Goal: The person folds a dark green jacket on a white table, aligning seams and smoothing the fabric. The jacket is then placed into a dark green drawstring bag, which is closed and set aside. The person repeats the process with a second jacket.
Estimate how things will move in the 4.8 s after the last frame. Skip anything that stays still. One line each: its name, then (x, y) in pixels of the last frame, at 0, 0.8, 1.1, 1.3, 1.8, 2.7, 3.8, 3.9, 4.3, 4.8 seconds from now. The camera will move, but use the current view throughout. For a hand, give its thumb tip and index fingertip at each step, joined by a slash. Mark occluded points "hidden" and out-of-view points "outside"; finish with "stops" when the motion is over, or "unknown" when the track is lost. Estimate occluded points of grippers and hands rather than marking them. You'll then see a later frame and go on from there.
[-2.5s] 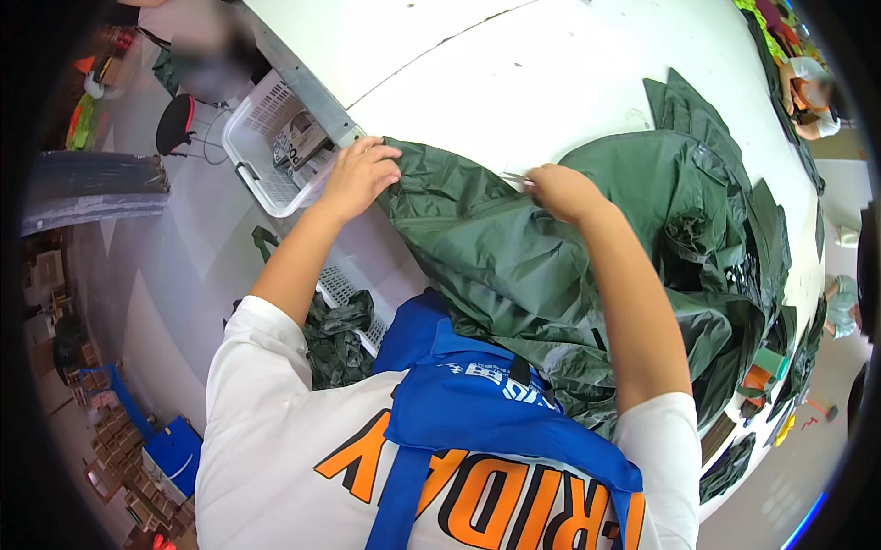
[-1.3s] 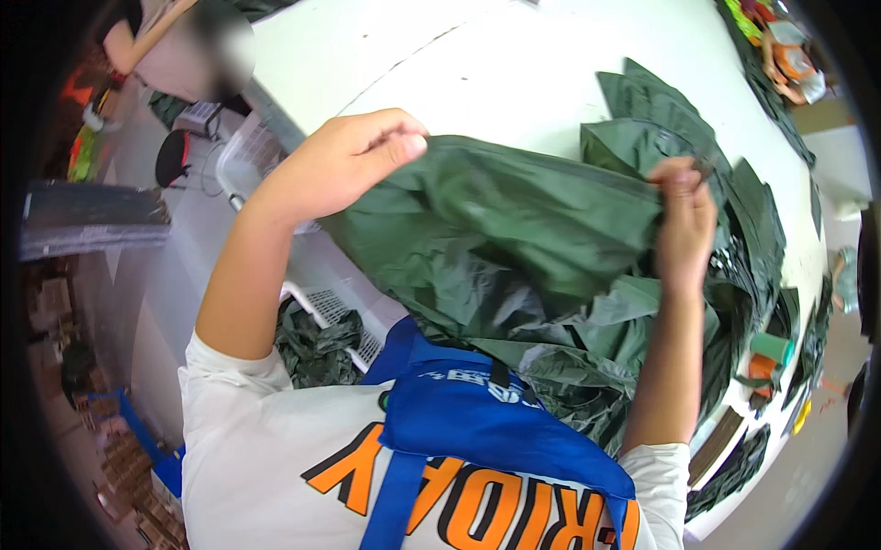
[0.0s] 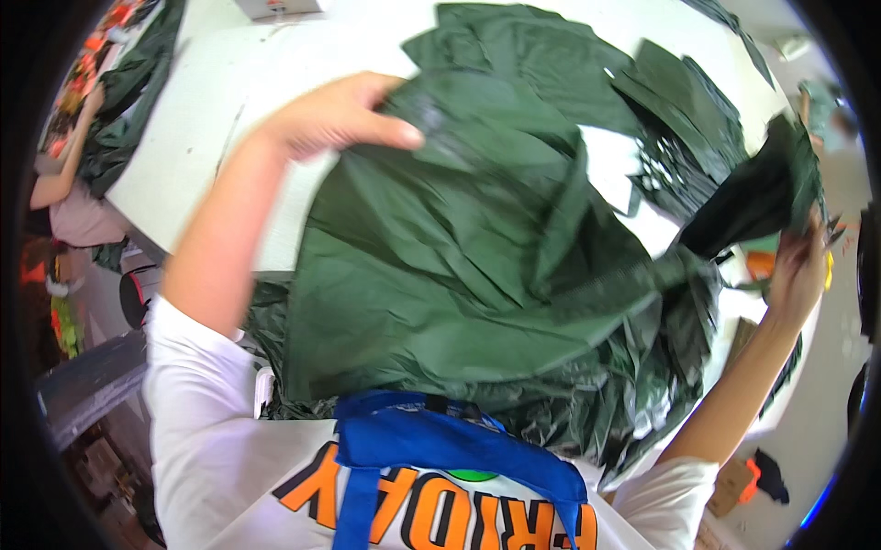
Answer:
dark green rain jacket: (482, 261) (483, 254) (477, 253) (474, 243) (436, 225) (423, 250) (494, 251) (489, 255) (437, 263) (421, 261)
small metal thread snips: (829, 236) (570, 324) (650, 318) (585, 406) (500, 217) (655, 180) (728, 161) (735, 191) (513, 290) (463, 301)
left hand: (420, 142)/(438, 117) (390, 339)/(413, 302) (408, 205)/(428, 178) (479, 241)/(480, 210) (481, 250)/(500, 235) (335, 314)/(333, 303) (484, 234)/(492, 230) (426, 284)/(440, 277) (402, 321)/(375, 310) (392, 306)/(393, 284)
right hand: (818, 232)/(811, 211) (568, 329)/(575, 313) (634, 308)/(644, 307) (590, 406)/(585, 397) (529, 225)/(471, 187) (650, 173)/(634, 167) (706, 157)/(697, 150) (708, 186)/(701, 176) (527, 295)/(515, 281) (455, 315)/(451, 302)

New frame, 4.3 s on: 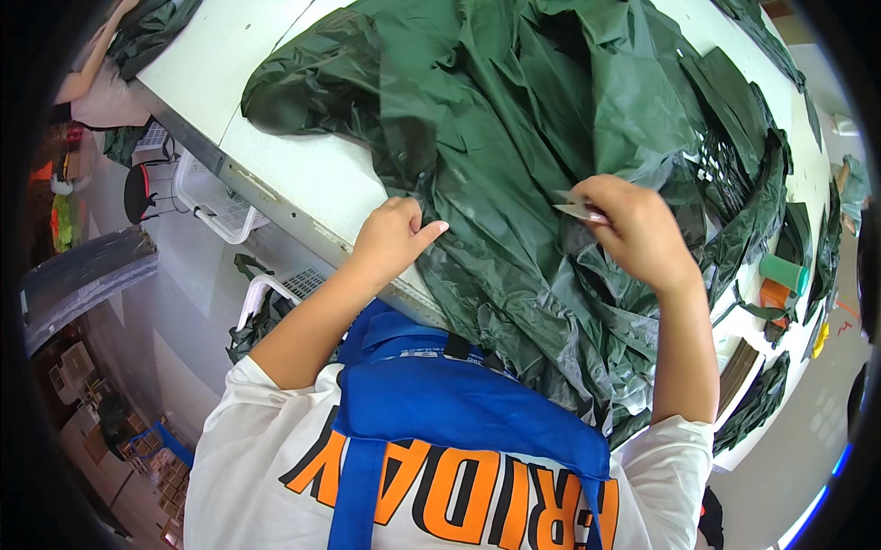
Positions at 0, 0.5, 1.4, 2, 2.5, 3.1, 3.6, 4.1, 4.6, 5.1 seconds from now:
dark green rain jacket: (502, 172) (488, 165) (487, 156) (505, 149) (533, 150) (538, 214) (570, 220) (545, 212) stops
small metal thread snips: (581, 209) (528, 209) (495, 241) (555, 223) (586, 219) (679, 308) (698, 319) (698, 383) (614, 373) (628, 417)
left hand: (441, 231)/(414, 214) (439, 209)/(443, 188) (454, 194)/(454, 191) (483, 215)/(487, 209) (523, 294)/(521, 278) (244, 96)/(290, 82) (353, 39)/(372, 33) (348, 41)/(367, 36) (374, 56)/(392, 49) (377, 57)/(391, 46)
right hand: (593, 217)/(585, 200) (516, 222)/(514, 208) (479, 254)/(482, 247) (520, 232)/(534, 219) (559, 206)/(573, 207) (668, 313)/(668, 317) (693, 317)/(702, 303) (696, 371)/(702, 378) (600, 374)/(615, 361) (622, 408)/(626, 414)

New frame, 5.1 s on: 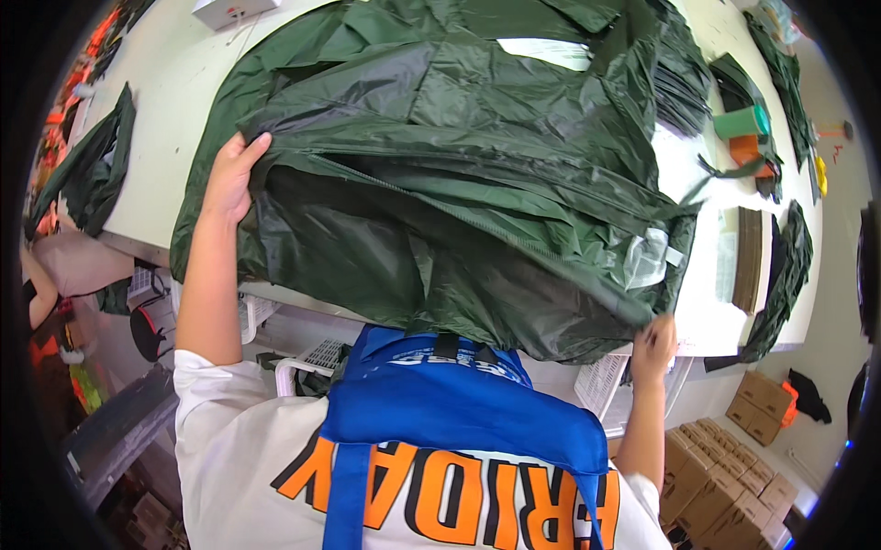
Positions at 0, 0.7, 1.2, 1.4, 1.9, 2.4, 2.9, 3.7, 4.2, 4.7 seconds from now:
dark green rain jacket: (440, 186) (408, 183) (453, 192) (450, 193) (444, 190) (449, 192) (466, 198) (430, 184) (381, 182) (389, 181)
small metal thread snips: (650, 334) (363, 162) (671, 279) (660, 271) (635, 247) (633, 244) (603, 231) (540, 208) (358, 212) hidden
left hand: (268, 135)/(276, 122) (284, 144)/(285, 125) (229, 128)/(236, 112) (239, 158)/(230, 148) (546, 229)/(549, 210) (538, 229)/(531, 223) (408, 189)/(409, 178) (382, 197)/(384, 179) (300, 244)/(308, 236) (356, 171)/(324, 121)
right hand: (640, 328)/(646, 332) (337, 173)/(356, 172) (659, 287)/(664, 295) (651, 264)/(654, 269) (624, 254)/(628, 251) (619, 257)/(627, 258) (589, 218)/(594, 205) (529, 217)/(539, 213) (368, 219)/(358, 199) (343, 239)/(347, 233)

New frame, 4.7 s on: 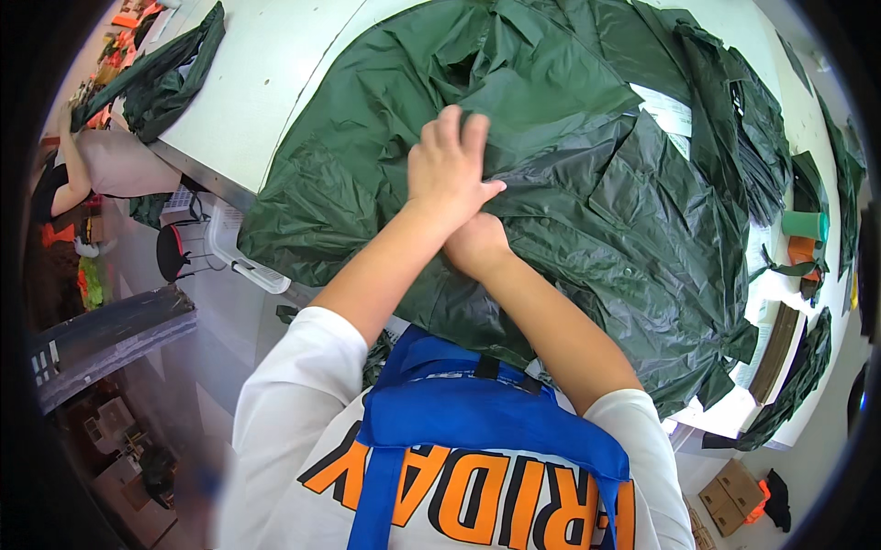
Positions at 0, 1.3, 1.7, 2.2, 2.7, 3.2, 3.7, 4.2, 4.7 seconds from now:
dark green rain jacket: (516, 199) (508, 204) (535, 207) (545, 208) (562, 207) (562, 207) (581, 209) (604, 218) (609, 218)
small metal thread snips: hidden (508, 245) (511, 223) (606, 219) (613, 241) (624, 248) (669, 255) (667, 251) (663, 240)
left hand: (491, 180)/(478, 119) (457, 231)/(460, 197) (448, 239)/(439, 194) (587, 216)/(593, 193) (600, 172)/(596, 177) (610, 182)/(603, 190) (642, 188)/(658, 188) (653, 210)/(644, 208) (654, 213)/(648, 213)
right hand: (447, 238)/(450, 232) (482, 239)/(488, 226) (492, 230)/(503, 212) (598, 216)/(608, 213) (600, 235)/(610, 231) (603, 238)/(611, 240) (648, 255)/(654, 251) (657, 250)/(668, 240) (648, 238)/(661, 230)

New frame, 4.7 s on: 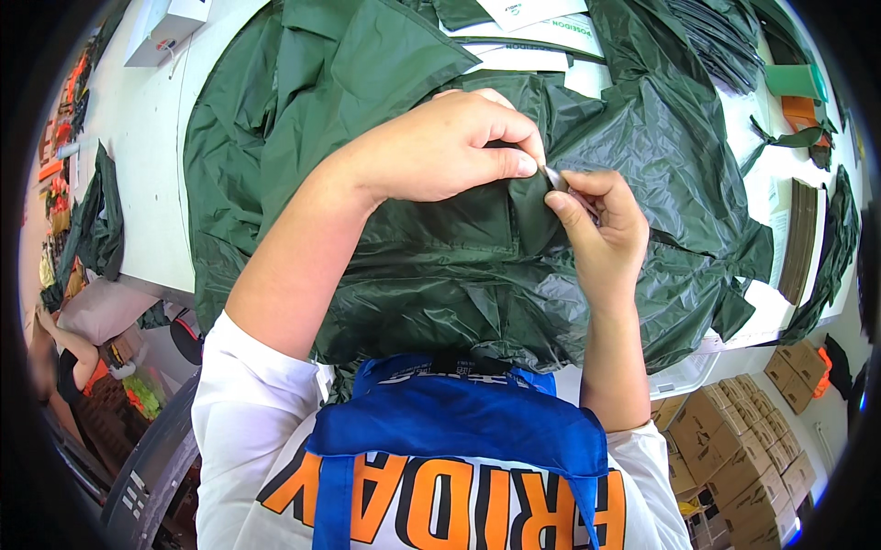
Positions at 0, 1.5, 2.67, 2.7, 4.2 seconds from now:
dark green rain jacket: (454, 213) (471, 230) stops
small metal thread snips: (571, 192) (591, 237) (583, 243) (583, 244) (587, 257)
left hand: (526, 172)/(523, 171) (535, 214)/(523, 207) (531, 221)/(527, 217) (531, 222)/(527, 217) (525, 216)/(516, 212)
right hand: (546, 200)/(565, 178) (534, 232)/(555, 201) (551, 253)/(582, 231) (552, 254)/(583, 232) (562, 266)/(588, 245)

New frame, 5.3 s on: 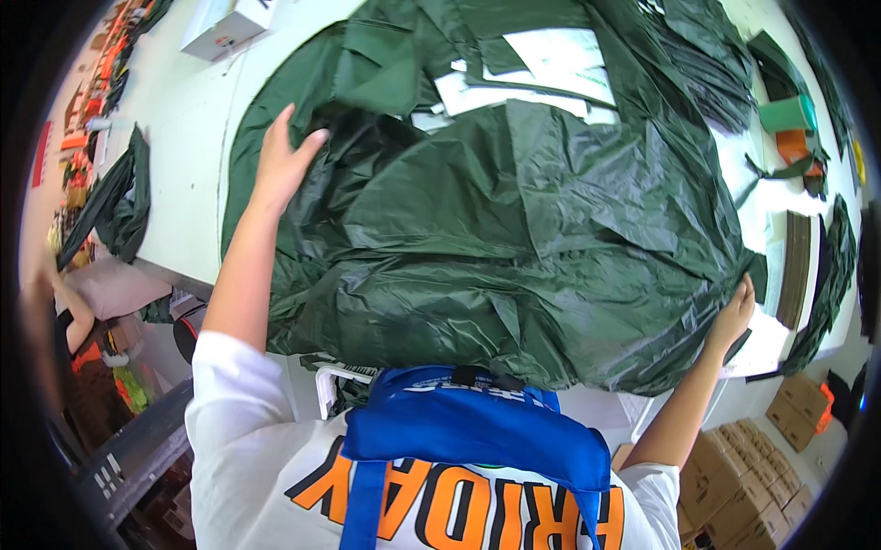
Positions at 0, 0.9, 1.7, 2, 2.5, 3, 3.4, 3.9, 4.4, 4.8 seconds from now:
dark green rain jacket: (489, 227) (430, 197) (440, 228) (391, 298) (433, 172) (405, 228) (480, 189) (418, 45) (240, 421) (446, 103)
small metal thread snips: hidden hidden hidden hidden (656, 344) (796, 370) (802, 381) hidden hidden hidden
left hand: (320, 133)/(291, 106) (158, 159)/(171, 154) (223, 311)/(220, 312) (116, 211)/(129, 208) (170, 181)/(182, 175) (137, 226)/(145, 213) (153, 266)/(162, 254) unknown
right hand: (742, 284)/(744, 274) (786, 115)/(781, 109) (711, 351)/(709, 349) (832, 273)/(829, 269) (678, 331)/(678, 309) (799, 346)/(807, 319) (810, 354)/(812, 332) unknown

